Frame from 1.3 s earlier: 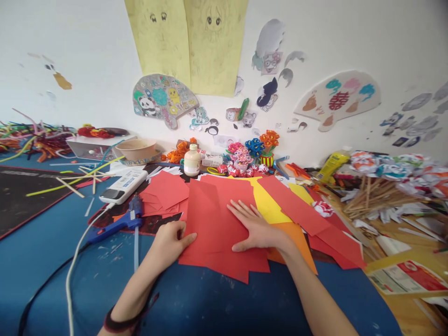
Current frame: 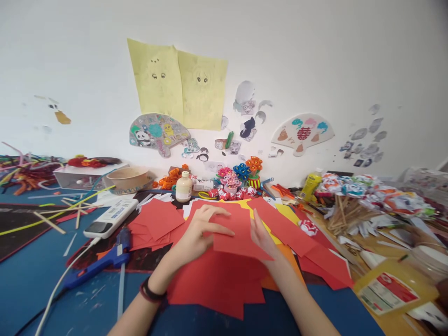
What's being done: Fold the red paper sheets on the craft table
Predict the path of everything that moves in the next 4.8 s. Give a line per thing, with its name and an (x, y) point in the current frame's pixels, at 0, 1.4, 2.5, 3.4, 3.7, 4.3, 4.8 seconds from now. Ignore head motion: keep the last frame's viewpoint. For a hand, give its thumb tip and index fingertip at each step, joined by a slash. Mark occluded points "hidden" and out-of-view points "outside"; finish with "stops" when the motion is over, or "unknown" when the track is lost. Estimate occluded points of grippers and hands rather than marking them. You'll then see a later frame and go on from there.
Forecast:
red paper sheet: (237, 233) (230, 223) (229, 222) (233, 223) stops
left hand: (214, 231)/(235, 236) (217, 221)/(211, 230) (216, 219)/(214, 226) (219, 220)/(217, 227) stops
right hand: (251, 220)/(240, 216) (246, 217)/(237, 213) (245, 218)/(241, 223) (253, 217)/(251, 221) (252, 217)/(251, 221) (252, 217)/(251, 222) (252, 216)/(253, 226)

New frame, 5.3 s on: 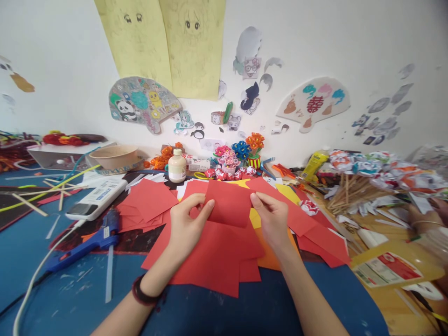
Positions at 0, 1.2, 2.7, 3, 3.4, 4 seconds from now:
red paper sheet: (229, 203) (229, 212) (229, 216) stops
left hand: (212, 202)/(210, 210) (211, 199)/(206, 203) (209, 202)/(210, 193) (212, 202)/(212, 196) (210, 201)/(209, 197) (209, 201)/(208, 196)

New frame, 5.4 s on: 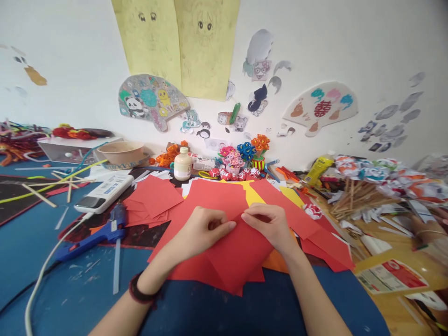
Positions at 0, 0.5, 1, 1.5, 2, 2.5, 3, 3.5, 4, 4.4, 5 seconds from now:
red paper sheet: (237, 252) (238, 237) (229, 223) (219, 214) (218, 224) (208, 270) (207, 275) (211, 263) (221, 226) (228, 188) (228, 195)
left hand: (235, 223)/(219, 236) (230, 216)/(211, 230) (218, 204)/(205, 221) (207, 195)/(193, 212) (213, 206)/(214, 185) (227, 242)/(224, 245) (227, 238)/(212, 240) (223, 221)/(214, 228) (216, 192)/(209, 200) (210, 178)/(213, 180) (220, 189)/(213, 195)
right hand: (243, 215)/(244, 223) (267, 199)/(240, 196) (227, 220)/(225, 210) (233, 215)/(238, 220) (232, 222)/(240, 225) (223, 253)/(228, 248) (224, 256)/(229, 249) (221, 232)/(237, 244) (243, 204)/(250, 221) (235, 186)/(235, 182) (240, 189)/(245, 199)

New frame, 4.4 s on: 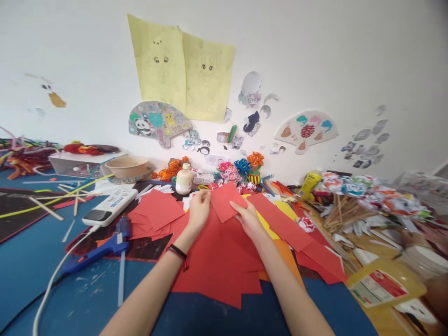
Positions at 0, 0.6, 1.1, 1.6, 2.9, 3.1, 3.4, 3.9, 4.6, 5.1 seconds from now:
red paper sheet: (227, 202) (228, 208) (227, 213) (227, 237) (236, 226) (221, 224) (219, 236) (222, 244) (217, 236) (209, 213)
left hand: (212, 193)/(214, 194) (220, 203)/(214, 208) (217, 199)/(216, 202) (224, 209)/(221, 217) (210, 204)/(211, 213) (217, 204)/(208, 214) (223, 212)/(208, 219) (226, 212)/(221, 223) (220, 207)/(212, 216) (199, 191)/(198, 200)
right hand: (234, 200)/(234, 196) (238, 203)/(244, 212) (239, 203)/(242, 212) (235, 209)/(233, 218) (243, 207)/(245, 212) (236, 209)/(237, 215) (231, 218)/(232, 226) (227, 219)/(231, 227) (229, 221)/(236, 228) (233, 223)/(233, 233)

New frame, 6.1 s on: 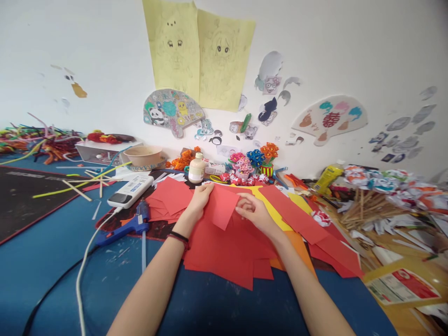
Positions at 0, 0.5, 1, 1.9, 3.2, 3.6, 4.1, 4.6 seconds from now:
red paper sheet: (223, 207) (227, 206) (233, 199) (238, 212) (252, 228) (255, 214) (232, 225) (233, 228)
left hand: (217, 182)/(218, 189) (223, 186)/(226, 191) (225, 187)/(212, 197) (243, 202)/(240, 191) (237, 208)/(233, 213) (233, 196)/(231, 205) (236, 196)/(224, 206) (236, 197)/(226, 206)
right hand: (238, 208)/(237, 197) (243, 201)/(243, 205) (245, 198)/(243, 209) (247, 199)/(244, 198) (251, 200)/(251, 203) (261, 193)/(261, 197) (242, 209)/(243, 216) (241, 208)/(246, 217)

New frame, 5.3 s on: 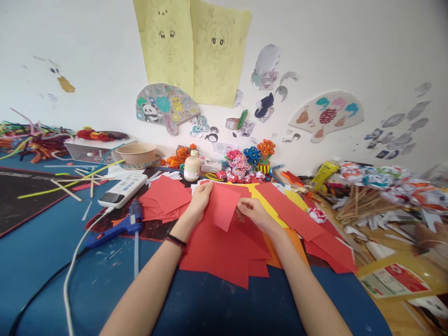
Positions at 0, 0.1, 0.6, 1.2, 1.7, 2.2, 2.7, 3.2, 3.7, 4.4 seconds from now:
red paper sheet: (224, 206) (224, 207) (226, 208) (241, 208) (240, 220) (232, 231) (234, 232) (234, 232) (239, 233) (233, 220)
left hand: (215, 181)/(217, 190) (216, 183)/(219, 191) (218, 187)/(221, 193) (229, 194)/(223, 202) (228, 195)/(224, 176) (234, 209)/(235, 212) (233, 207)/(233, 211) (235, 206)/(235, 210) (237, 203)/(235, 209) (227, 203)/(223, 205)
right hand: (238, 204)/(240, 216) (238, 205)/(240, 216) (238, 204)/(233, 197) (245, 197)/(245, 203) (244, 201)/(239, 203) (239, 211)/(240, 216) (237, 209)/(235, 213) (238, 208)/(238, 213) (239, 206)/(238, 210) (243, 200)/(242, 203)

